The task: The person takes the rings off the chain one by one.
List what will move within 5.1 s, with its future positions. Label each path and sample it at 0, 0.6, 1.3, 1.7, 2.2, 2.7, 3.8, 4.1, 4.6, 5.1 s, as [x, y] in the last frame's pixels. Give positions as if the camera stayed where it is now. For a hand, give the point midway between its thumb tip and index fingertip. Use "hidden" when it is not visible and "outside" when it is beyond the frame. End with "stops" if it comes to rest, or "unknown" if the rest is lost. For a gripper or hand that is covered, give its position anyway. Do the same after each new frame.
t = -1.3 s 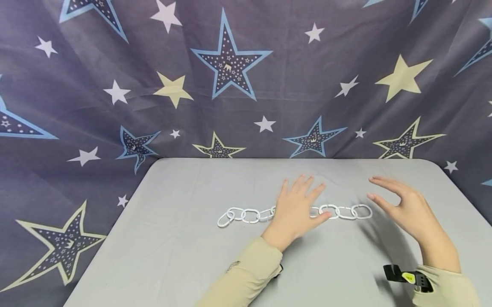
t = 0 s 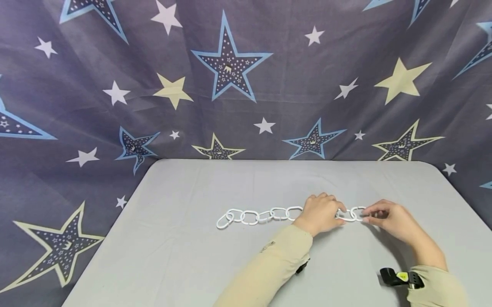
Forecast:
white plastic oval ring: [359, 213] [358, 215] [355, 214] [353, 211] [351, 207] [348, 205] [345, 202] stops
white plastic oval ring: [346, 215] [348, 218] [347, 216] [343, 211] [338, 210] [337, 209] [334, 206] stops
left hand: [340, 216] [339, 222] [340, 214] [334, 208] [328, 206] [328, 206] [323, 204] stops
right hand: [357, 216] [356, 222] [355, 213] [350, 208] [348, 207] [346, 206] [342, 203] stops

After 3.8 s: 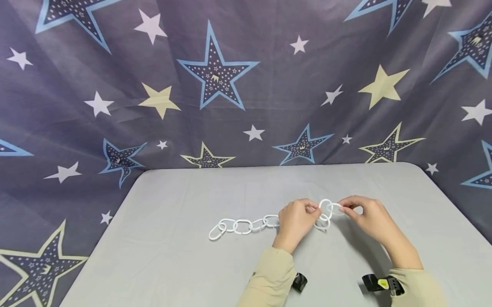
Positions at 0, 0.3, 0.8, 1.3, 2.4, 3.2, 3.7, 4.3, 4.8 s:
white plastic oval ring: [336, 206] [336, 206] [336, 205] [337, 205] [341, 205] [342, 196] [346, 185] [339, 187] [339, 189]
white plastic oval ring: [326, 210] [326, 210] [325, 208] [324, 208] [324, 207] [322, 205] [321, 205] [316, 202] [316, 202]
left hand: [315, 208] [314, 208] [314, 208] [313, 207] [314, 207] [312, 205] [311, 206] [307, 203] [307, 203]
right hand: [333, 206] [334, 206] [335, 204] [335, 204] [339, 203] [340, 191] [343, 179] [335, 181] [332, 182]

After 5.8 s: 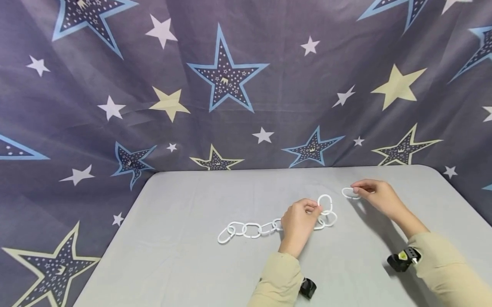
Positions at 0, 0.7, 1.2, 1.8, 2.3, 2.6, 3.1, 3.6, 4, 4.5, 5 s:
right hand: [347, 187] [340, 197] [328, 204] [328, 206] [329, 205] [330, 205] [331, 205] [331, 206] [333, 204] [333, 201] [330, 201]

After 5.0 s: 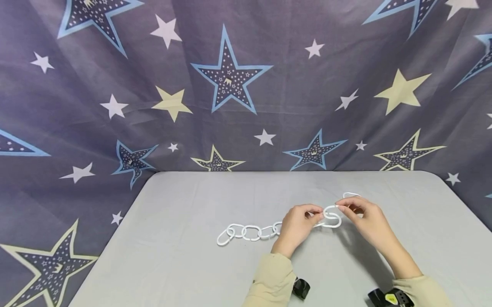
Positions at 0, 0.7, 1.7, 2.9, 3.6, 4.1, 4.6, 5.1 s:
white plastic oval ring: [333, 211] [332, 218] [336, 220] [346, 217] [361, 213] stops
right hand: [332, 205] [330, 211] [332, 214] [342, 208] [358, 202] [356, 203] stops

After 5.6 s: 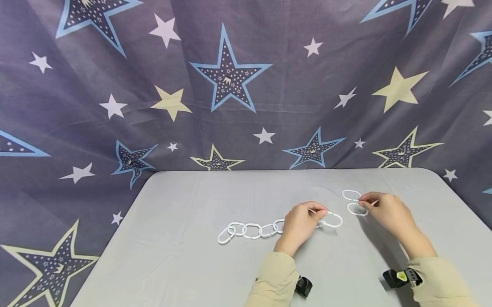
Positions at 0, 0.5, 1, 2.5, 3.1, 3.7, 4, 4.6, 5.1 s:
white plastic ring chain: [278, 226] [278, 226] [277, 226] [267, 229] stops
white plastic oval ring: [331, 219] [330, 218] [329, 217] [328, 214] [328, 214] [325, 220] [323, 223] [319, 227] [320, 230]
left hand: [322, 210] [320, 208] [319, 207] [312, 217] [308, 213] stops
right hand: [353, 200] [338, 208] [328, 214] [330, 210] [329, 209] [326, 215] [323, 217] [320, 222] [318, 224]

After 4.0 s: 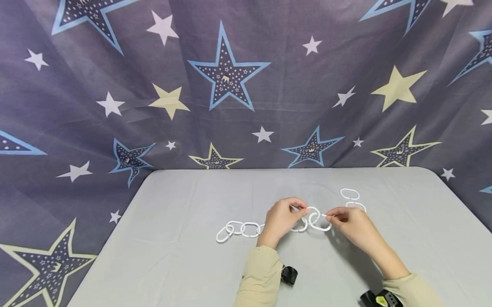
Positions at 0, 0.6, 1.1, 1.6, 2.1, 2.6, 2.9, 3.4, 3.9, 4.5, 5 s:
white plastic oval ring: [321, 222] [317, 226] [318, 229] [317, 229] [319, 228] [332, 221] [338, 211] [332, 196] [328, 194] stops
right hand: [321, 216] [318, 221] [317, 223] [317, 223] [318, 222] [333, 216] [338, 206] [332, 191] [327, 189] [328, 189] [324, 197]

